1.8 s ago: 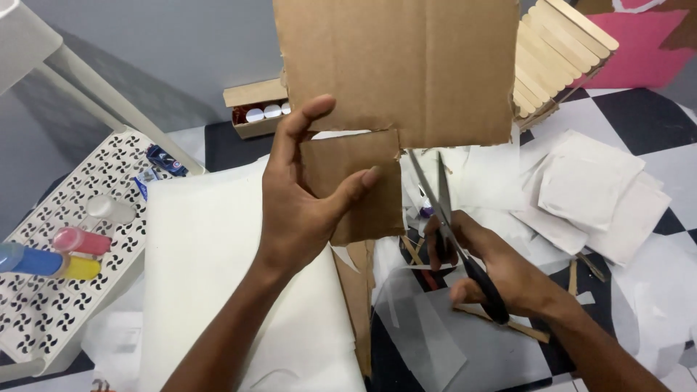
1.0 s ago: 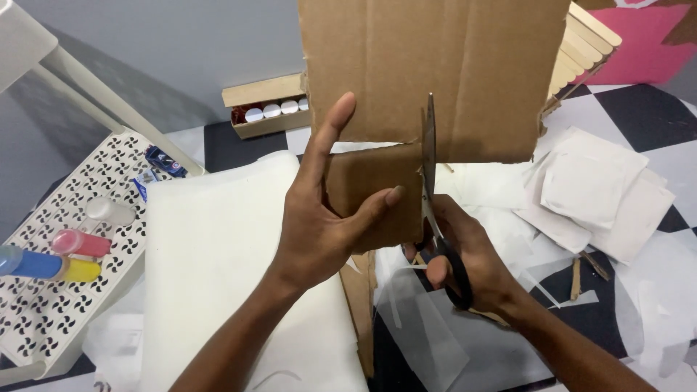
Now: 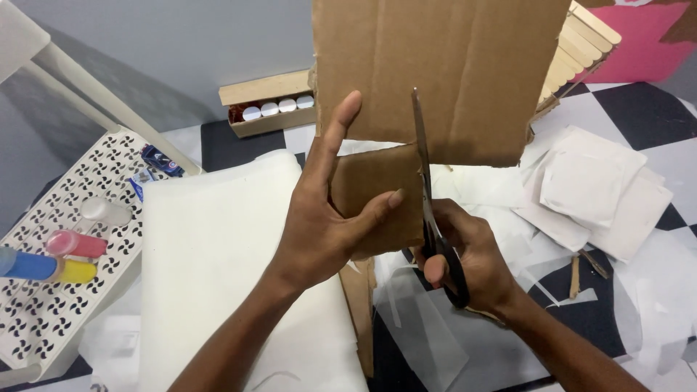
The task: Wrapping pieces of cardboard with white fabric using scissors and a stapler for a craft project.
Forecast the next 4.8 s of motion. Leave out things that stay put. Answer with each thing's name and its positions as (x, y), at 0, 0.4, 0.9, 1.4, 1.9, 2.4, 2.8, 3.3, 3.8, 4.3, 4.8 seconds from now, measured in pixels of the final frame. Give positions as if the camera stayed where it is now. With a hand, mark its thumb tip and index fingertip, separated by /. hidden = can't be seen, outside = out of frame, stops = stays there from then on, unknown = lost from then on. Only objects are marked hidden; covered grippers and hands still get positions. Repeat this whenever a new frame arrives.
black-handled scissors: (429, 213) (435, 211) (434, 209) (436, 208) (434, 207) (462, 244) (498, 242) (498, 242) (477, 245) (458, 244) (464, 257)
large cardboard sheet: (436, 72) (443, 81) (442, 80) (447, 80) (446, 82) (378, 69) (406, 109) (399, 111) (403, 92) (429, 174) (441, 156)
small cardboard rectangle: (378, 200) (386, 208) (385, 206) (386, 208) (383, 208) (333, 193) (334, 221) (332, 219) (341, 229) (360, 224) (380, 219)
left hand: (399, 194)/(354, 98) (405, 201)/(362, 105) (405, 198)/(360, 103) (406, 201)/(360, 102) (404, 199)/(361, 99) (357, 175)/(285, 56) (359, 211)/(322, 84) (351, 180)/(333, 92) (333, 177)/(372, 129) (375, 192)/(454, 213) (397, 205)/(394, 169)
right hand: (435, 273)/(408, 220) (440, 267)/(419, 233) (443, 264)/(415, 225) (451, 265)/(421, 239) (449, 265)/(435, 246) (520, 301)/(458, 267) (578, 313)/(497, 272) (540, 292)/(497, 279) (519, 303)/(474, 269) (496, 322)/(455, 275) (463, 326)/(480, 293)

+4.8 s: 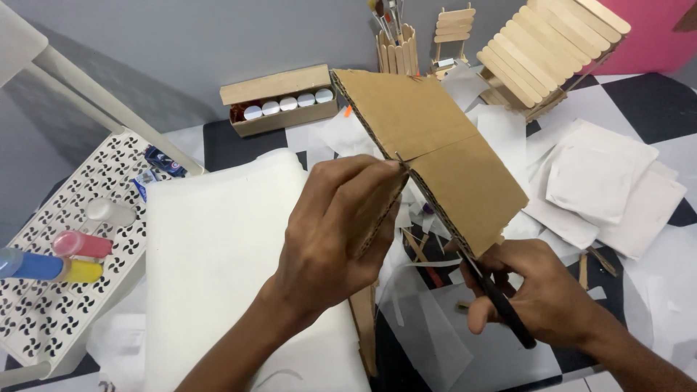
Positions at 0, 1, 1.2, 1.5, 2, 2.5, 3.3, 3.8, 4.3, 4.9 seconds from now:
black-handled scissors: (466, 255) (467, 251) (459, 246) (459, 248) (454, 240) (448, 232) (436, 231) (434, 229) (432, 224) (387, 301)
large cardboard sheet: (438, 152) (429, 144) (423, 138) (418, 141) (413, 146) (408, 148) (399, 146) (401, 150) (388, 163) (364, 198)
small cardboard rectangle: (376, 218) (369, 210) (372, 216) (374, 225) (370, 223) (366, 219) (362, 214) (364, 216) (314, 194) (244, 140)
left hand: (394, 202)/(389, 167) (385, 191)/(382, 143) (383, 186)/(373, 138) (378, 194)/(390, 155) (377, 191)/(387, 160) (372, 177)/(380, 156) (368, 177)/(369, 127) (367, 177)/(368, 127) (322, 158)/(308, 101) (224, 112)/(212, 74)
right hand: (465, 324)/(483, 291) (466, 309)/(481, 275) (463, 307)/(457, 253) (462, 306)/(469, 270) (467, 305)/(445, 238) (450, 288)/(443, 248) (449, 285)/(427, 232) (433, 273)/(428, 241) (453, 268)/(428, 236) (440, 321)/(399, 269)

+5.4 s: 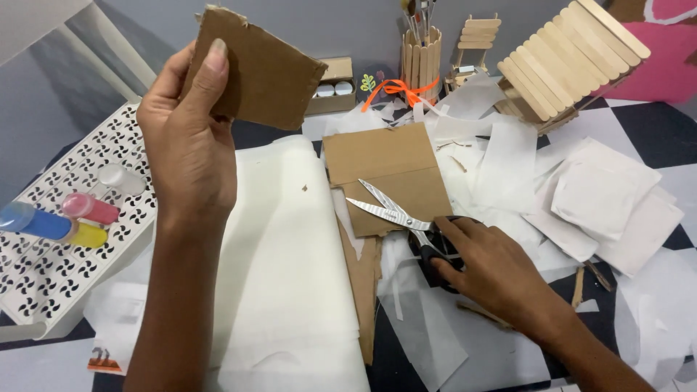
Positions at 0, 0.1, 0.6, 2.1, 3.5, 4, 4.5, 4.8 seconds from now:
small cardboard rectangle: (255, 71) (258, 73) (331, 110) (99, 51) (41, 151) outside outside outside
large white fabric sheet: (261, 261) (261, 261) (261, 261) (280, 253) (286, 276) (266, 282) (242, 263) (253, 260)
left hand: (217, 53)/(222, 33) (218, 53)/(224, 35) (309, 96)/(307, 75) outside outside (90, 297)/(148, 289) (191, 327)/(175, 284) (187, 321)/(193, 288)
right hand: (436, 263)/(435, 221) (433, 264)/(433, 224) (375, 250)/(374, 218) (393, 283)/(358, 261) (324, 197)/(309, 192) (247, 193)/(254, 216) (309, 235)/(323, 224) (340, 233)/(334, 214)

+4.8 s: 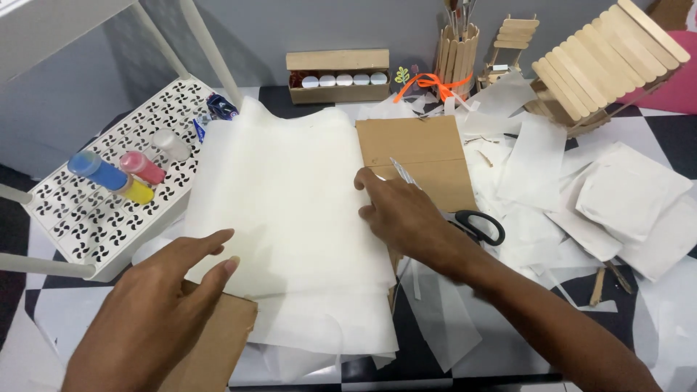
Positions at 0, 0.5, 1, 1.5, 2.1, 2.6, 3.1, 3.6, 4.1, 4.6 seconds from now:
black-handled scissors: (449, 220) (449, 220) (449, 220) (449, 220) (449, 220) (449, 220) (449, 220) (449, 220) (436, 222) (449, 237)
small cardboard rectangle: (216, 344) (289, 349) (234, 311) (195, 270) (323, 212) (369, 88) (425, 102) (394, 62) (506, 58) (501, 155)
large white fabric sheet: (285, 223) (285, 209) (297, 195) (322, 167) (369, 141) (359, 162) (368, 182) (360, 166) (330, 170) (356, 174)
left hand: (229, 263)/(232, 240) (337, 314)/(300, 217) (218, 200)/(220, 216) (119, 164)/(171, 173) (280, 41)/(231, 88) outside/(308, 45) (451, 20)/(374, 68) (406, 46)/(377, 67) (531, 49)/(522, 27) (508, 160)/(503, 139)
right hand: (368, 207)/(362, 191) (324, 162)/(330, 152) (390, 203)/(329, 161) (453, 104)/(460, 95) (472, 74)/(490, 55) (475, 82)/(496, 46) (425, 120)/(455, 55) (461, 73)/(489, 35) (452, 243)/(456, 208) (457, 264)/(469, 237)

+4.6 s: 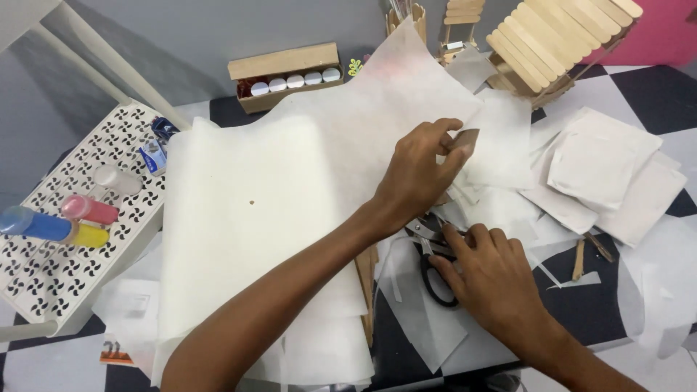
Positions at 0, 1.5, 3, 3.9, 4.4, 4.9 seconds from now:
black-handled scissors: (425, 233) (461, 253) (428, 227) (423, 219) (423, 211) (419, 210)
large white fabric sheet: (316, 185) (340, 171) (333, 172) stops
left hand: (469, 148)/(462, 126) (377, 25)/(357, 31) (350, 15)/(324, 17) (354, 18)/outside (366, 24)/outside (370, 29)/outside
right hand: (436, 259)/(445, 229) (477, 313)/(459, 253) (434, 286)/(432, 238) (435, 272)/(430, 236) (431, 264)/(427, 227) (427, 260)/(421, 227)

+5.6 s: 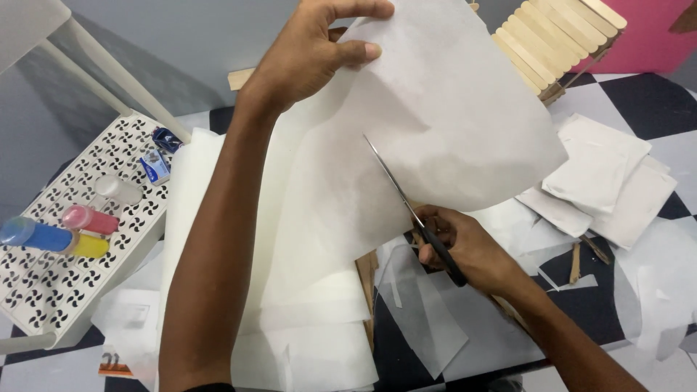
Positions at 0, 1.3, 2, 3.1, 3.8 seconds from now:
black-handled scissors: (407, 205) (451, 254) (542, 129) (541, 92) (537, 105)
large white fabric sheet: (327, 185) (313, 188) (305, 195) (311, 236) (292, 167)
left hand: (376, 51)/(394, 14) (350, 40)/(360, 0) (354, 79)/(381, 42) (389, 88)/(392, 92) (363, 205)/(324, 188)
right hand: (414, 258)/(407, 225) (500, 305)/(459, 268) (603, 177)/(547, 126) (636, 131)/(574, 95) (623, 141)/(562, 120)

